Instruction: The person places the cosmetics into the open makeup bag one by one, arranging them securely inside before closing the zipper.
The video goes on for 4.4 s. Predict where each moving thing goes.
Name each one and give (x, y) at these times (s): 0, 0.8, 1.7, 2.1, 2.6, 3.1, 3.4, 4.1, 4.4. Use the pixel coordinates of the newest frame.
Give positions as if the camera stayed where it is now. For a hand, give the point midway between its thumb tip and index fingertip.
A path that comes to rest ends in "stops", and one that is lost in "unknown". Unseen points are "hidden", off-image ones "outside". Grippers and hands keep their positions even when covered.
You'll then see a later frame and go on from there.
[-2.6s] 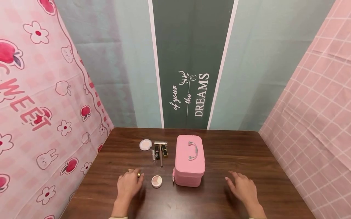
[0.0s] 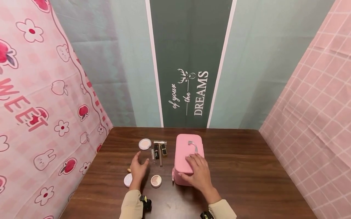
round clear pale powder compact: (145, 144) (145, 144) (145, 144) (145, 144) (146, 143) (145, 147) (145, 148) (145, 153) (144, 153)
left hand: (146, 158) (144, 151) (144, 150) (145, 149) (147, 146) (146, 151) (146, 152) (145, 157) (145, 157)
right hand: (186, 168) (186, 169) (187, 169) (187, 169) (187, 169) (189, 168) (191, 170) (199, 170) (201, 169)

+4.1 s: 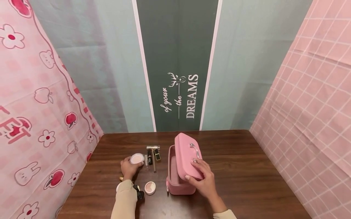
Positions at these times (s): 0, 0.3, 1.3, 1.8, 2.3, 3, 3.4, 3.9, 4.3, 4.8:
pink makeup case with silver handle: (186, 164) (187, 164) (187, 165) (189, 165) (190, 165) (193, 165) stops
round clear pale powder compact: (137, 159) (137, 159) (136, 161) (138, 162) (144, 163) (153, 163) (159, 162) (167, 160) (170, 159) (173, 157)
left hand: (138, 162) (138, 163) (136, 164) (140, 166) (146, 166) (156, 166) (162, 164) (170, 164) (173, 162) (175, 160)
right hand: (193, 172) (195, 171) (206, 167) (209, 165) (212, 166) (223, 168) (226, 170) (228, 171) stops

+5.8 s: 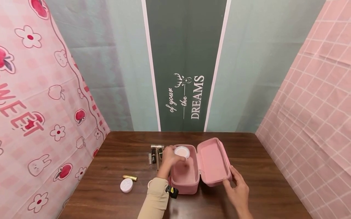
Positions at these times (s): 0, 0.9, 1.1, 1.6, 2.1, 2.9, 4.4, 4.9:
round clear pale powder compact: (182, 152) (187, 153) (187, 154) (189, 156) (187, 162) stops
left hand: (184, 157) (189, 157) (190, 157) (191, 158) (191, 159) (192, 165) (185, 166) (180, 163)

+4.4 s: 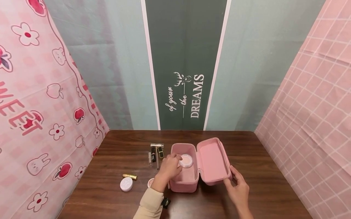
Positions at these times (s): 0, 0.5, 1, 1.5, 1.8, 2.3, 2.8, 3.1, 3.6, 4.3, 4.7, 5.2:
left hand: (185, 165) (180, 162) (174, 159) (167, 160) (164, 160) (159, 163) (156, 160) (155, 160) (153, 162) (151, 164) (152, 167) (151, 168)

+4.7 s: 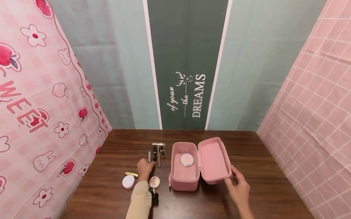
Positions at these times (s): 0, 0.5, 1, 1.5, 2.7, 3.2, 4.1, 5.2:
clear and silver lipstick tube: (150, 156) (148, 157) (147, 157) (150, 158) (161, 155) (166, 153) (172, 149) (174, 145)
left hand: (154, 166) (152, 167) (152, 165) (154, 167) (164, 164) (169, 162) (175, 159) (178, 152)

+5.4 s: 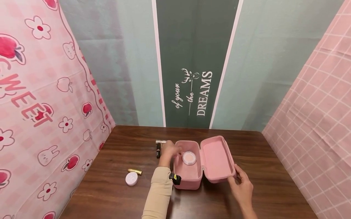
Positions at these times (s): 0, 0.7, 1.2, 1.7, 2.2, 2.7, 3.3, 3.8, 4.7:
clear and silver lipstick tube: (179, 147) (180, 159) stops
left hand: (182, 152) (183, 151) (179, 154) (175, 163) (173, 168) (171, 171) (168, 177) (164, 179) (162, 174)

